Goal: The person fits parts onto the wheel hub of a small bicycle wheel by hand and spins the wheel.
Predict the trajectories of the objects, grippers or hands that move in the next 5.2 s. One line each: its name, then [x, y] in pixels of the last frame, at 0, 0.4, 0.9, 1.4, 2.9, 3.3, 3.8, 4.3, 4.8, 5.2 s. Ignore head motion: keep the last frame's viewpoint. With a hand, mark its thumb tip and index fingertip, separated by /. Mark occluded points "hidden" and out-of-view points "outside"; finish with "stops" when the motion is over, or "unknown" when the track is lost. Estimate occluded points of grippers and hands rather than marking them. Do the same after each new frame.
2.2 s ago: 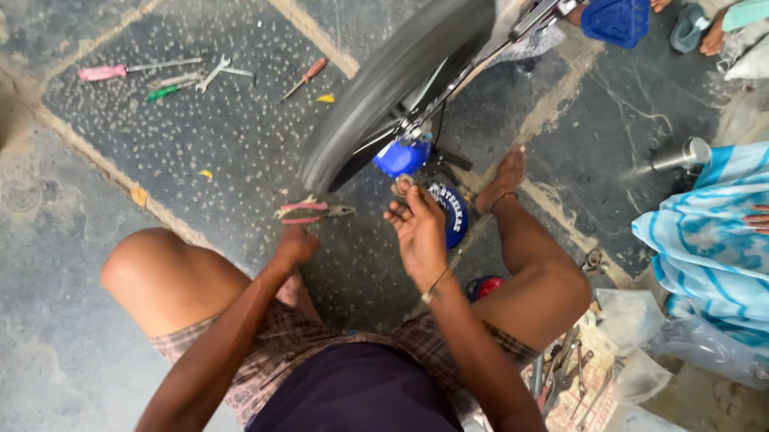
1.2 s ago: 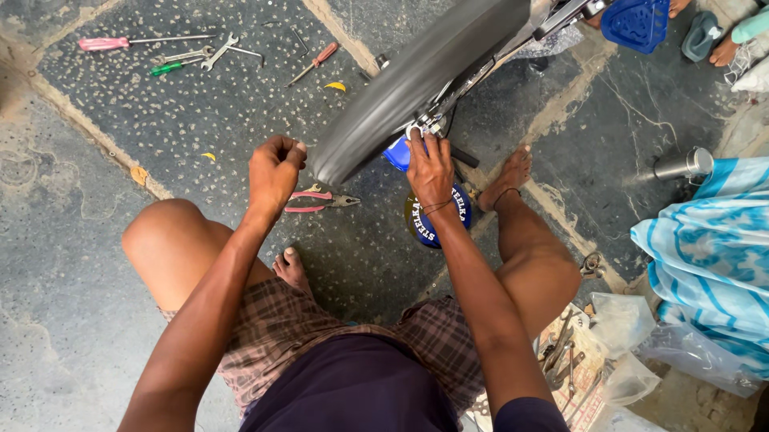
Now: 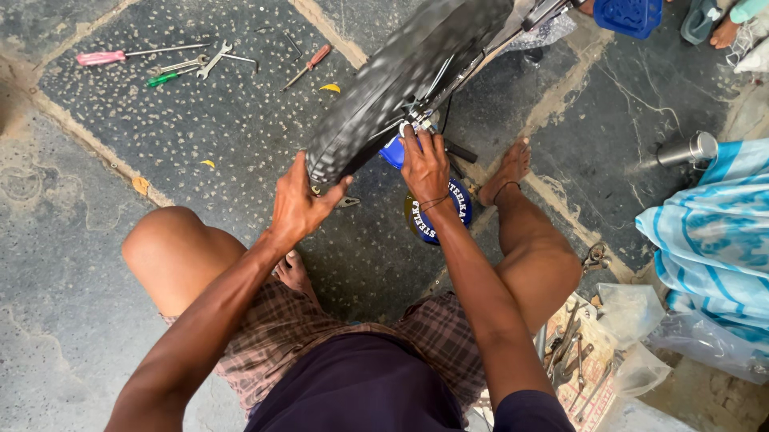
small bicycle wheel with black knobby tire: [408, 84] [416, 81] [413, 82] [401, 84] [417, 76] [422, 83] [410, 85] [436, 69] [413, 98] [433, 105]
small round silver spoke wrench: [407, 128] [407, 128] [406, 127] [404, 130] hidden hidden hidden hidden [399, 243] [411, 274]
left hand: [348, 179]/[318, 156] [384, 92]/[330, 6] [367, 151]/[319, 93] [339, 174]/[310, 147] [381, 126]/[343, 112] [400, 118]/[378, 101] [388, 111]/[361, 106] [439, 103]/[390, 42] [348, 113]/[343, 94] [387, 97]/[395, 76]
right hand: [404, 140]/[408, 126] [403, 139]/[406, 125] [402, 139]/[406, 125] [401, 138]/[405, 126] [364, 116]/[381, 100] [378, 133]/[384, 120] [377, 112]/[382, 103] [393, 142]/[410, 133] [400, 249]/[399, 250] [406, 281]/[411, 278]

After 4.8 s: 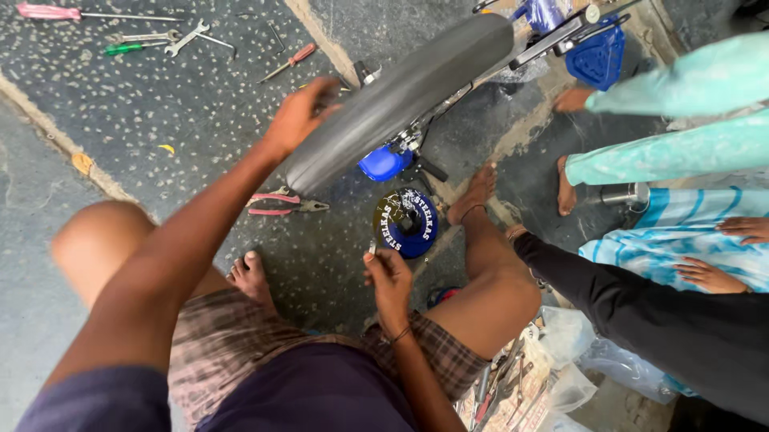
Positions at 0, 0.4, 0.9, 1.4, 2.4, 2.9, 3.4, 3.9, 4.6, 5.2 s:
small bicycle wheel with black knobby tire: [400, 106] [419, 116] [438, 113] [448, 114] [431, 118] [422, 117] [425, 125] [391, 110] [388, 101] [397, 100]
small round silver spoke wrench: [371, 248] [380, 280] [360, 254] [360, 209] [333, 207] [356, 192] [332, 210] [364, 197] hidden hidden
left hand: [332, 109]/[329, 89] [375, 100]/[386, 80] [390, 106]/[392, 85] [392, 104]/[390, 84] [387, 107]/[392, 90] [384, 106]/[389, 82] [385, 109]/[375, 97] [340, 122]/[349, 92] [328, 130]/[321, 109] [341, 110]/[314, 127]
right hand: [372, 255]/[370, 255] [375, 287]/[378, 284] [358, 266]/[362, 261] [354, 220]/[350, 215] [310, 194]/[330, 188] [311, 190]/[352, 203] [307, 198]/[329, 182] [351, 203]/[356, 203] [334, 145]/[346, 103] [348, 133]/[356, 123]

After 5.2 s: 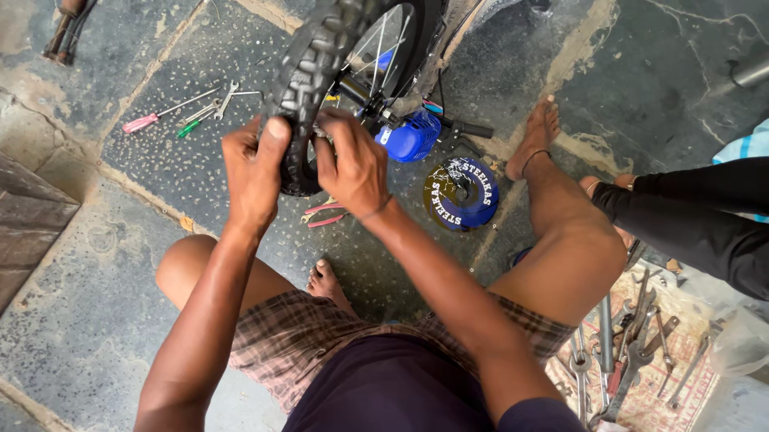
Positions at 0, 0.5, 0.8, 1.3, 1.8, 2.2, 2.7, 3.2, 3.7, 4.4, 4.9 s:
small bicycle wheel with black knobby tire: [354, 84] [323, 88] [348, 58] [368, 100] [367, 103] [366, 103] [356, 102] [337, 99] [323, 91] [342, 60] [348, 56]
small round silver spoke wrench: hidden hidden [391, 106] [387, 126] [389, 119] [389, 116] [388, 115] [390, 112] [331, 149] hidden hidden
left hand: [283, 122]/[290, 144] [323, 52]/[297, 12] [343, 104]/[306, 74] [305, 189]/[310, 186] [330, 197]/[328, 197] [341, 190]/[304, 165] [336, 177]/[299, 158] [316, 181]/[272, 158] [292, 186]/[229, 146] [295, 135]/[284, 103] [303, 125]/[286, 100]
right hand: [324, 137]/[322, 125] [324, 114]/[331, 99] [400, 123]/[393, 113] [385, 137]/[385, 124] [386, 130]/[387, 115] [387, 127]/[387, 111] [386, 126]/[386, 112] [390, 126]/[389, 111] [331, 164]/[335, 147] [315, 111]/[310, 81] [315, 103]/[318, 89]

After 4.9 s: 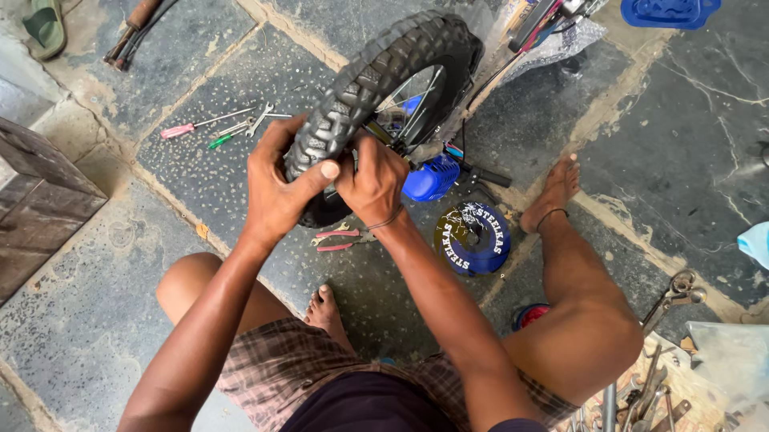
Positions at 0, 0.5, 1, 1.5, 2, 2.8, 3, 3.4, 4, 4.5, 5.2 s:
small bicycle wheel with black knobby tire: [384, 110] [376, 106] [416, 115] [422, 116] [424, 115] [397, 121] [400, 124] [372, 119] [348, 116] [401, 115] [373, 126]
small round silver spoke wrench: hidden hidden [418, 189] [417, 163] [416, 165] [418, 165] [419, 166] [417, 162] [414, 160] [410, 160] hidden
left hand: [333, 171]/[320, 143] [341, 152]/[324, 117] [360, 228]/[346, 214] [326, 198]/[332, 200] [341, 217]/[340, 213] [353, 221]/[310, 182] [351, 220]/[321, 191] [333, 212]/[297, 185] [342, 188]/[288, 139] [351, 215]/[329, 199] [325, 183]/[306, 156]
right hand: [346, 147]/[352, 135] [351, 153]/[358, 125] [407, 199]/[413, 188] [414, 176]/[415, 162] [412, 175]/[415, 162] [415, 174]/[418, 161] [416, 174]/[418, 161] [414, 173]/[417, 159] [415, 174]/[415, 162] [405, 171]/[407, 159] [343, 173]/[351, 147]

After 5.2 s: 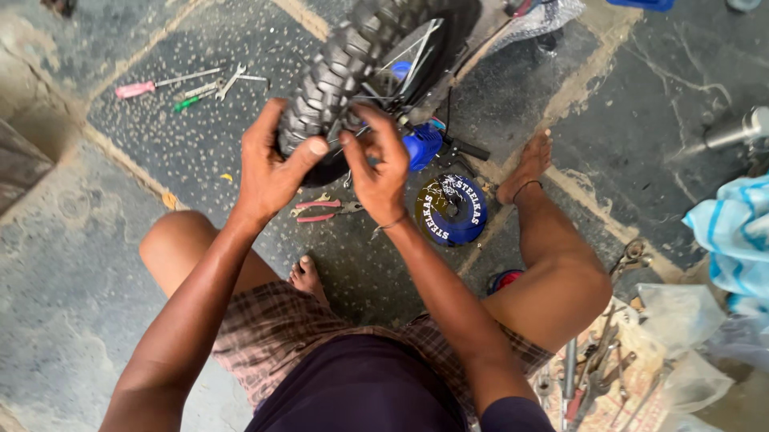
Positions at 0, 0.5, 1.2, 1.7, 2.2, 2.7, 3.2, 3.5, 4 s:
small bicycle wheel with black knobby tire: [379, 84] [378, 81] [380, 86] [373, 87] [413, 51] [411, 87] [407, 91] stops
small round silver spoke wrench: hidden hidden [328, 137] [360, 133] [391, 129] [402, 139] stops
left hand: [328, 144]/[304, 115] [321, 132]/[302, 107] [330, 126]/[322, 118] [328, 119]/[299, 108] [436, 64]/[389, 2] [292, 164]/[295, 168] [312, 187]/[316, 193] [313, 186]/[316, 193] [318, 194]/[317, 195]
right hand: [343, 135]/[352, 107] [328, 140]/[332, 101] [330, 143]/[335, 122] [328, 129]/[332, 106] [377, 141]/[404, 127] [403, 155]/[403, 139] [394, 149]/[395, 135] stops

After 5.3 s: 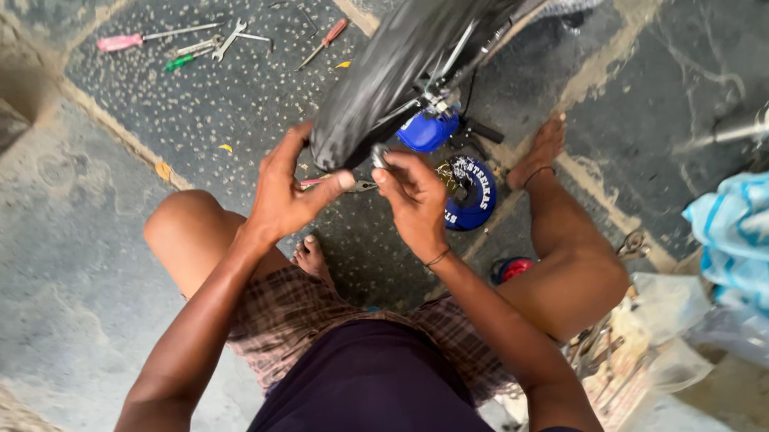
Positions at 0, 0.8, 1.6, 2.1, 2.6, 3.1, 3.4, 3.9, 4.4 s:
small bicycle wheel with black knobby tire: [411, 74] [416, 78] [417, 77] [414, 77] [421, 73] [434, 77] [398, 73] [411, 89] [409, 85]
small round silver spoke wrench: [380, 156] [362, 111] hidden hidden hidden [385, 132] [450, 218] [421, 131] [418, 121]
left hand: [344, 173]/[317, 127] [354, 125]/[326, 81] [359, 124]/[337, 87] [359, 110]/[322, 112] [373, 92]/[351, 95] [442, 64]/outside [336, 195]/[337, 184] [303, 144]/[309, 142] [322, 187]/[326, 188]
right hand: [381, 170]/[385, 155] [364, 124]/[372, 97] [364, 115]/[374, 88] [365, 109]/[375, 95] [363, 119]/[379, 89] [377, 147]/[387, 129] [441, 227]/[446, 215] [416, 145]/[420, 131] [414, 135]/[416, 119]

